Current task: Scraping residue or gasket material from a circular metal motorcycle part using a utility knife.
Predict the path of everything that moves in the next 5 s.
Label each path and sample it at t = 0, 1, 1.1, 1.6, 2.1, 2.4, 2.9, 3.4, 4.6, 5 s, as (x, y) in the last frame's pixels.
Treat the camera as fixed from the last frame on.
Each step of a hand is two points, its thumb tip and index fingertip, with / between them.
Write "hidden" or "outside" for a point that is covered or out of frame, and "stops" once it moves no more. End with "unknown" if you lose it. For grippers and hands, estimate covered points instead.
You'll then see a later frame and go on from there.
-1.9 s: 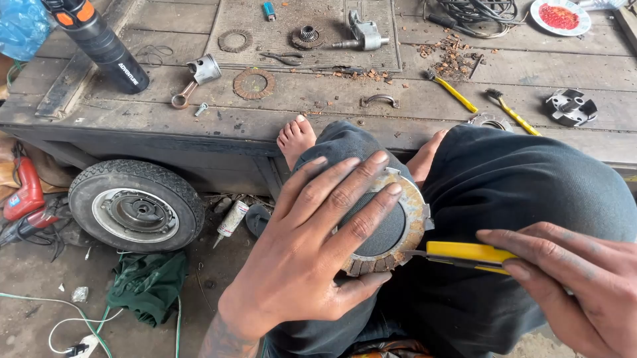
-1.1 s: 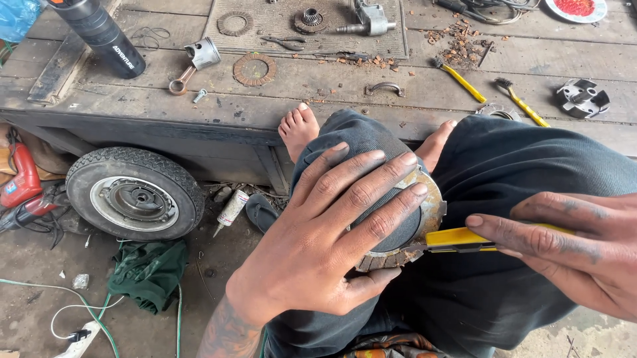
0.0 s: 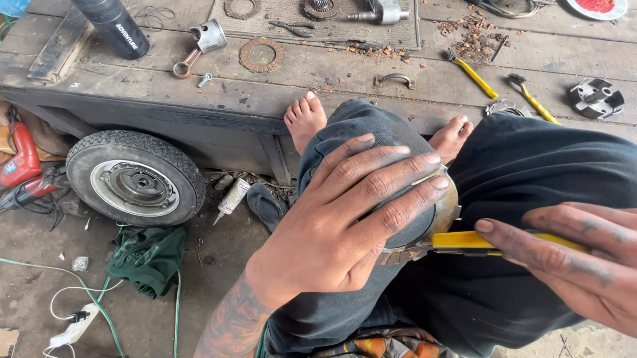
rusty clutch friction ring with metal tabs: (406, 213) (409, 218) (408, 218) (412, 223) (379, 237) (381, 243) (367, 241) (399, 236) (361, 242) (366, 242)
yellow utility knife: (484, 243) (478, 234) (477, 236) (486, 253) (544, 217) (452, 235) (484, 218) (495, 178) (445, 255) (419, 249)
left hand: (389, 212)/(439, 184) (401, 216)/(451, 186) (397, 217)/(451, 186) (390, 223)/(447, 188) (373, 238)/(354, 163) (361, 232)/(349, 177) (301, 209)/(315, 198) (334, 252)/(339, 197) (355, 252)/(337, 212) (373, 241)/(343, 202)
right hand: (515, 256)/(487, 215) (517, 246)/(467, 212) (507, 244)/(465, 215) (504, 266)/(482, 220) (537, 238)/(552, 193) (423, 256)/(434, 222) (445, 241)/(456, 213) (452, 213)/(463, 171) (440, 274)/(451, 218) (417, 264)/(433, 239)

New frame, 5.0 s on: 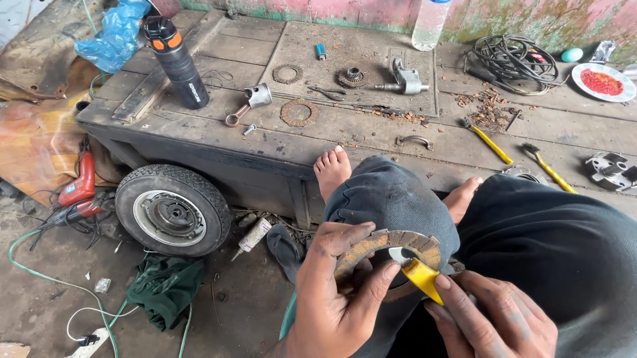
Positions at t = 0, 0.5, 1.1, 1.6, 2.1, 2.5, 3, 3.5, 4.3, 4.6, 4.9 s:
rusty clutch friction ring with metal tabs: (386, 266) (391, 264) (393, 264) (395, 264) (393, 266) (392, 266) (393, 266) (394, 269) (394, 270) (392, 270) (396, 274)
yellow utility knife: (430, 283) (426, 278) (426, 279) (426, 280) (427, 279) (426, 279) (426, 279) (427, 280) (428, 277) (427, 275) (432, 270)
left hand: (392, 266)/(370, 232) (392, 255)/(377, 218) (395, 256)/(380, 216) (398, 253)/(381, 220) (401, 254)/(383, 226) (400, 252)/(382, 228) (393, 251)/(382, 223) (398, 252)/(384, 230) (397, 249)/(378, 234) (397, 248)/(377, 233) (394, 251)/(386, 237)
right hand: (429, 298)/(442, 275) (429, 288)/(437, 274) (429, 290)/(439, 276) (430, 291)/(441, 276) (427, 292)/(440, 274) (430, 289)/(441, 275) (432, 290)/(441, 276) (432, 292)/(442, 276) (430, 287)/(443, 271) (429, 285)/(444, 271) (437, 283)/(446, 264)

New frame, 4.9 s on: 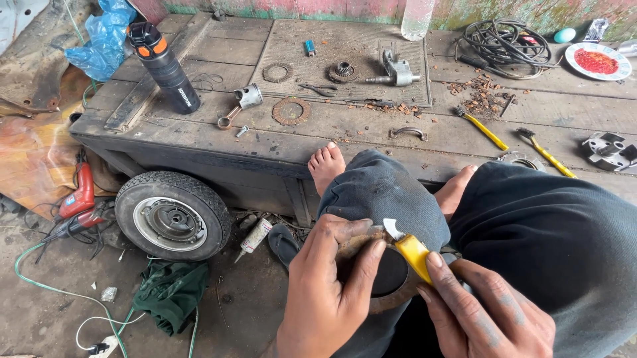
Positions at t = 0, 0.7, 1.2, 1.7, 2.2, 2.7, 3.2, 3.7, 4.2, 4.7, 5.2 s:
yellow utility knife: (419, 262) (419, 284) (419, 283) (418, 280) (421, 281) (419, 279) (420, 284) (421, 280) (419, 285) stops
left hand: (377, 245)/(369, 231) (366, 249)/(374, 226) (375, 253)/(378, 223) (383, 249)/(376, 231) (388, 254)/(378, 226) (390, 256)/(373, 233) (391, 262)/(380, 228) (391, 260)/(383, 232) (388, 264)/(382, 227) stops
right hand: (424, 274)/(433, 254) (430, 292)/(435, 276) (429, 291)/(436, 275) (425, 289)/(433, 274) (428, 294)/(435, 274) (427, 290)/(435, 274) (426, 293)/(435, 278) (425, 289)/(436, 275) (422, 292)/(434, 278) (418, 292)/(430, 276) (417, 295)/(430, 281)

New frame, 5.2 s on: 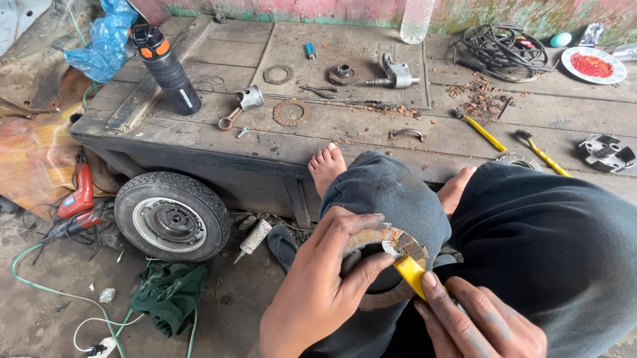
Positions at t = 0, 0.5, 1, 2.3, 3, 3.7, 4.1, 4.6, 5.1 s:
yellow utility knife: (416, 278) (420, 275) (421, 270) (424, 274) (428, 274) (429, 272) (431, 277) (437, 281) (489, 277)
left hand: (388, 259)/(382, 219) (394, 252)/(381, 225) (395, 249)/(377, 234) (392, 254)/(381, 230) (396, 254)/(383, 235) (396, 252)/(385, 230) (398, 259)/(388, 228) (398, 268)/(391, 231) (398, 268)/(391, 231)
right hand: (418, 290)/(431, 276) (425, 285)/(436, 270) (427, 281)/(435, 264) (428, 282)/(439, 266) (438, 281)/(442, 267) (438, 281)/(445, 267) (442, 282)/(446, 268) (443, 290)/(448, 274) (507, 286)/(492, 254)

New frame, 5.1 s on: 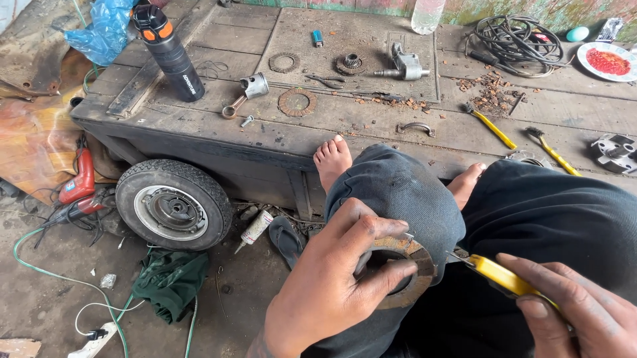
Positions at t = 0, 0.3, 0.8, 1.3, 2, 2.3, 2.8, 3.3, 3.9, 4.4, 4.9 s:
rusty clutch friction ring with metal tabs: (389, 271) (394, 272) (400, 271) (381, 260) (385, 258) (397, 259) (398, 259) (403, 260) (403, 261) (400, 251) (409, 240)
yellow utility knife: (506, 279) (551, 284) (565, 289) (479, 292) (434, 259) (435, 275) (466, 281) (480, 293) (482, 297) (481, 306) (476, 304)
left hand: (411, 268)/(405, 229) (409, 238)/(403, 236) (386, 234)/(396, 220) (340, 243)/(351, 196) (369, 250)/(361, 216) (374, 246)/(381, 215) (381, 247)/(383, 216) (385, 248)/(387, 217) (386, 244)/(388, 214) (395, 227)/(439, 219) (445, 223)/(465, 223)
right hand: (525, 290)/(509, 256) (577, 303)/(553, 260) (588, 311)/(568, 269) (486, 315)/(476, 260) (423, 274)/(443, 238) (447, 287)/(445, 256) (487, 296)/(471, 269) (494, 305)/(490, 269) (461, 298)/(475, 268) (457, 300)/(480, 281) (476, 305)/(479, 283)

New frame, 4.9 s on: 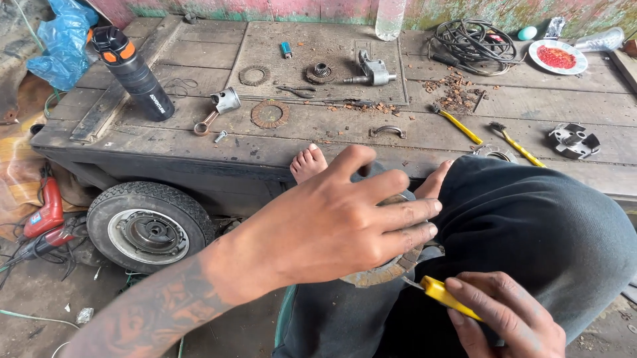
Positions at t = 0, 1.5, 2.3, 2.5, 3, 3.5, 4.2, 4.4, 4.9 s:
yellow utility knife: (450, 299) (445, 308) (436, 306) (434, 305) (435, 300) (435, 296) (443, 292) (443, 291) (453, 283)
left hand: (410, 224)/(429, 223) (418, 297)/(401, 218) (412, 278)/(399, 218) (411, 277)/(396, 207) (409, 272)/(395, 211) (407, 272)/(384, 214) (417, 273)/(371, 221) (418, 276)/(363, 219) (414, 293)/(345, 241)
right hand: (450, 301)/(451, 279) (458, 323)/(438, 307) (452, 319)/(430, 303) (449, 318)/(430, 304) (439, 308)/(431, 295) (433, 307)/(429, 291) (442, 305)/(436, 284) (440, 302)/(437, 285) (455, 296)/(450, 281)

